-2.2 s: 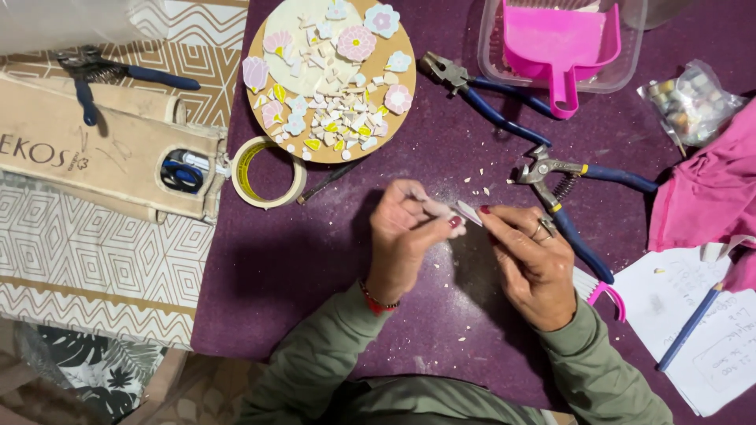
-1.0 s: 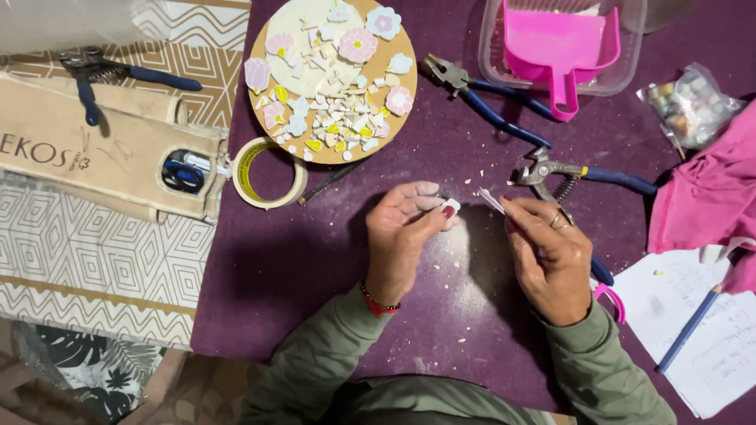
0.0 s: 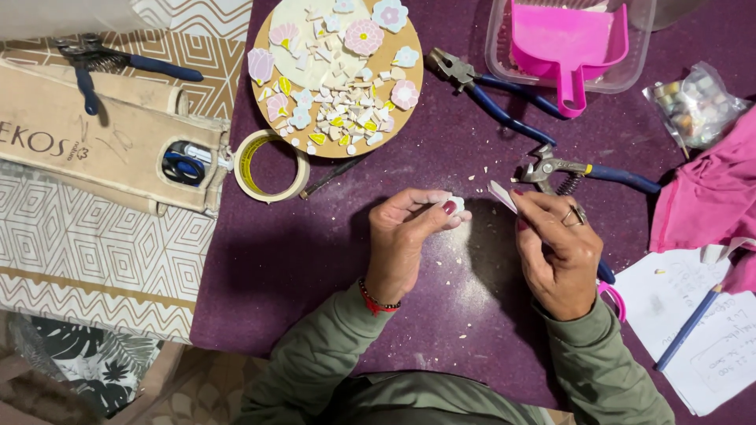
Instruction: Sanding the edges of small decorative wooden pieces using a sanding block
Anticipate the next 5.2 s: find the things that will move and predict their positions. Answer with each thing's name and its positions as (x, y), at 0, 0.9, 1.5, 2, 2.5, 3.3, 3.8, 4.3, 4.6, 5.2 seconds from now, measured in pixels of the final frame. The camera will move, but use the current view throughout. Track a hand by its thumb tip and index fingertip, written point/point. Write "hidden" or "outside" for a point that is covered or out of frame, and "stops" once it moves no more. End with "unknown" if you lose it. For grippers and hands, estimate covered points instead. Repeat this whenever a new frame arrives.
white and pink sanding file: (504, 198) (499, 196) (474, 218) (476, 217) (530, 193) (500, 205) (474, 221) (470, 222) (479, 216) (514, 231)
small pale blue flower piece: (456, 205) (458, 200) (467, 228) (459, 219) (457, 205) (463, 210) (462, 213) (461, 217) (461, 219) (472, 230)
left hand: (455, 207)/(450, 195) (453, 206)/(452, 192) (473, 230)/(452, 194) (457, 219)/(433, 189) (452, 207)/(430, 182) (461, 218)/(459, 202) (467, 229)/(441, 197) (471, 233)/(451, 200) (458, 220)/(437, 190) (469, 234)/(469, 226)
right hand: (523, 219)/(512, 195) (509, 217)/(511, 196) (491, 242)/(487, 227) (490, 242)/(486, 229) (545, 217)/(543, 198) (518, 224)/(514, 211) (497, 244)/(487, 231) (491, 244)/(484, 231) (500, 241)/(492, 226) (536, 244)/(522, 235)

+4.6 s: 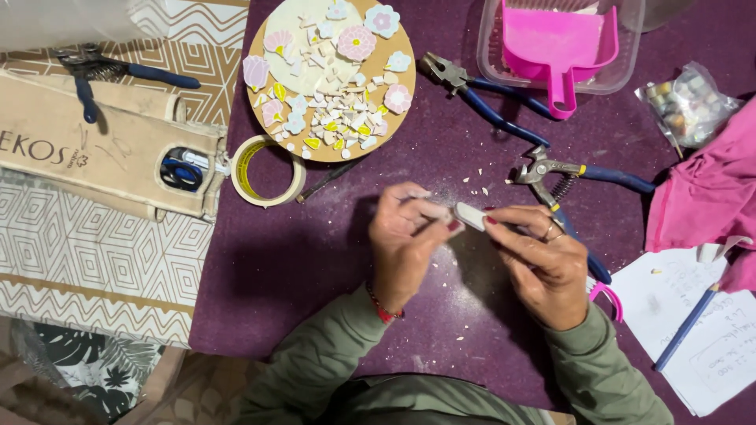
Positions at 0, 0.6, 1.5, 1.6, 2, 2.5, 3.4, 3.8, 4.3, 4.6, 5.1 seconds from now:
white and pink sanding file: (471, 217) (506, 232) (517, 245) (512, 245) (509, 247) (519, 204) (521, 205) (517, 209) (513, 222) (490, 236) (487, 233)
small pale blue flower piece: (455, 221) (465, 231) (476, 247) (472, 246) (473, 248) (464, 224) (465, 225) (469, 227) (476, 241) (472, 248) (471, 248)
left hand: (452, 222)/(430, 192) (462, 235)/(462, 227) (474, 249)/(477, 244) (470, 248)/(473, 243) (471, 250)/(475, 245) (466, 236)/(458, 208) (467, 224)/(460, 225) (470, 229)/(465, 221) (469, 240)/(477, 230) (468, 242)/(472, 233) (465, 242)/(467, 233)
right hand: (493, 242)/(484, 227) (528, 245)/(514, 235) (520, 265)/(502, 259) (512, 265)/(493, 263) (510, 265)/(493, 265) (533, 227)/(534, 208) (540, 224)/(537, 213) (537, 227)/(530, 213) (528, 232)/(521, 222) (498, 247)/(492, 242) (498, 245)/(486, 241)

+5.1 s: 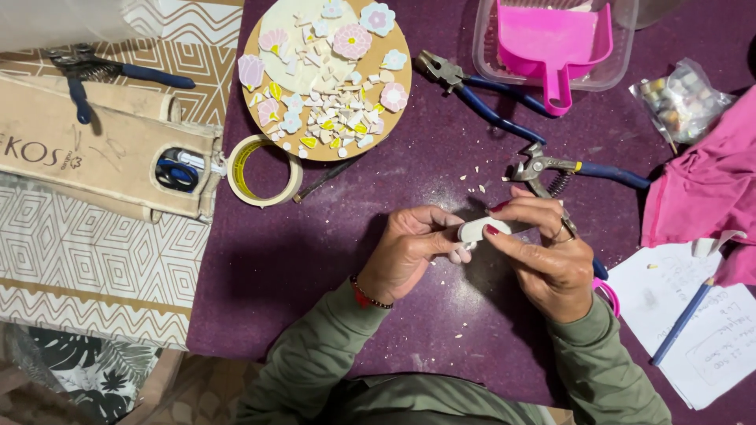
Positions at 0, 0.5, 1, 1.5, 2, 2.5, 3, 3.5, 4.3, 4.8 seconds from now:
white and pink sanding file: (483, 229) (486, 229) (486, 228) (486, 228) (497, 222) (487, 229) (514, 205) (501, 193) (471, 219) (471, 222)
small pale blue flower piece: (468, 244) (467, 243) (467, 245) (465, 244) (463, 238) (463, 244) (466, 225) (459, 214) (449, 213) (460, 227)
left hand: (462, 239)/(463, 230) (459, 239)/(458, 230) (461, 239)/(459, 232) (457, 236)/(454, 231) (459, 232)/(459, 226) (458, 237)/(457, 230) (457, 227)/(454, 221) (455, 224)/(453, 204) (451, 221)/(443, 209) (459, 233)/(430, 203)
right hand: (495, 241)/(483, 237) (497, 241)/(487, 237) (502, 245)/(486, 239) (503, 245)/(485, 241) (512, 243)/(497, 230) (508, 251)/(490, 239) (527, 216)/(519, 211) (515, 217)/(511, 203) (485, 237)/(478, 220) (481, 241)/(475, 225)

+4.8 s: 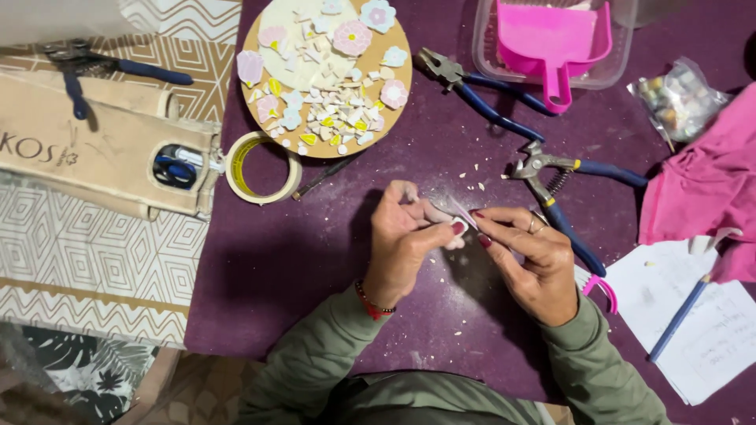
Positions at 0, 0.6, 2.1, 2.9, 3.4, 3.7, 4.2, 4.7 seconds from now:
white and pink sanding file: (470, 220) (470, 224) (471, 213) (485, 212) (484, 209) (482, 209) (490, 214) (483, 213)
small pale blue flower piece: (459, 224) (444, 213) (469, 233) (453, 208) (455, 206) (454, 206) (414, 179) (357, 35)
left hand: (459, 231)/(430, 201) (440, 218)/(410, 190) (470, 239)/(438, 216) (450, 212)/(415, 201) (409, 191)/(423, 192) (407, 189)/(424, 193) (416, 192)/(413, 170) (351, 39)/(355, 38)
right hand: (480, 238)/(474, 222) (490, 250)/(478, 235) (483, 237)/(478, 220) (493, 233)/(490, 215) stops

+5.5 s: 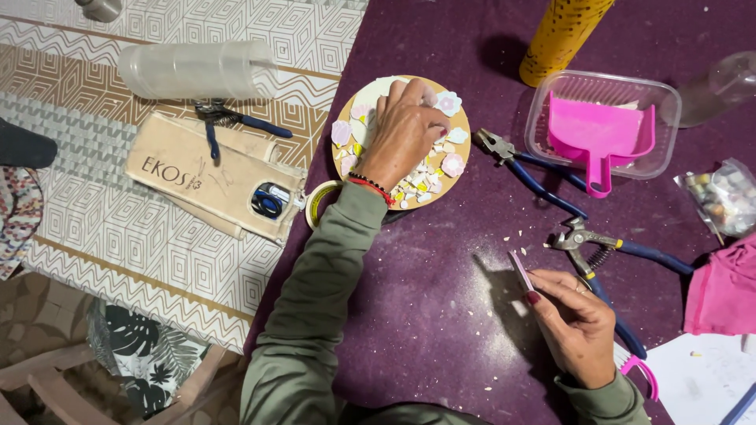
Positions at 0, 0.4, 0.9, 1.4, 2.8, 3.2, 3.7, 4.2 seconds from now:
white and pink sanding file: (523, 276) (524, 279) (519, 283) (522, 284) (540, 281) (532, 284) (534, 269) (536, 275)
small pale pink flower piece: hidden hidden hidden hidden (497, 245) (499, 247) (497, 257) (501, 261)
left hand: (447, 132)/(446, 136) (396, 151)/(406, 143) (433, 214)/(439, 203) (436, 201)/(428, 178) (503, 258)/(496, 234) (496, 262)/(488, 218) (502, 269)/(504, 244) (503, 266)/(501, 249)

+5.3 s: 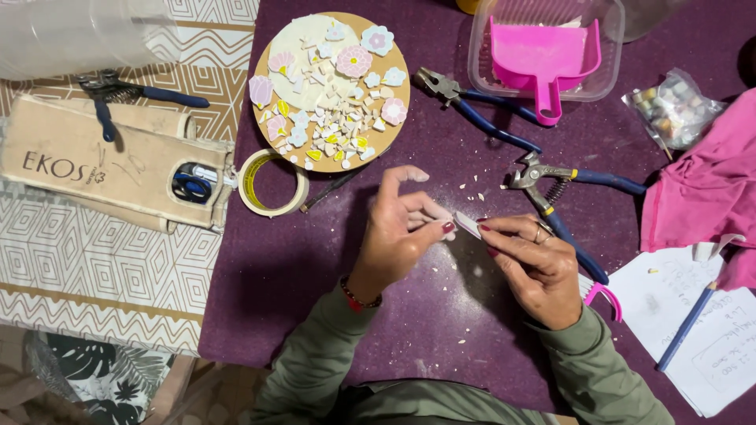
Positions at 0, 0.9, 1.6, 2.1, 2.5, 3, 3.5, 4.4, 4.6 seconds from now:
white and pink sanding file: (469, 226) (465, 227) (466, 229) (468, 228) (503, 214) (482, 219) (472, 220) stops
small pale pink flower piece: (451, 224) (459, 237) (455, 232) (465, 239) (455, 213) (458, 214) (469, 231) (467, 231) (474, 236)
left hand: (446, 228)/(429, 178) (450, 237)/(439, 174) (452, 232)/(436, 167) (464, 241)/(449, 175) (452, 219)/(434, 175) (462, 219)/(457, 201) (472, 239)/(466, 225) (466, 235)/(465, 222) (474, 244)/(473, 231)
right hand: (487, 248)/(479, 235) (485, 249)/(477, 235) (485, 252)/(476, 236) (489, 250)/(480, 234) (517, 236)/(512, 219) (493, 240)/(490, 221) (486, 243)/(483, 225) stops

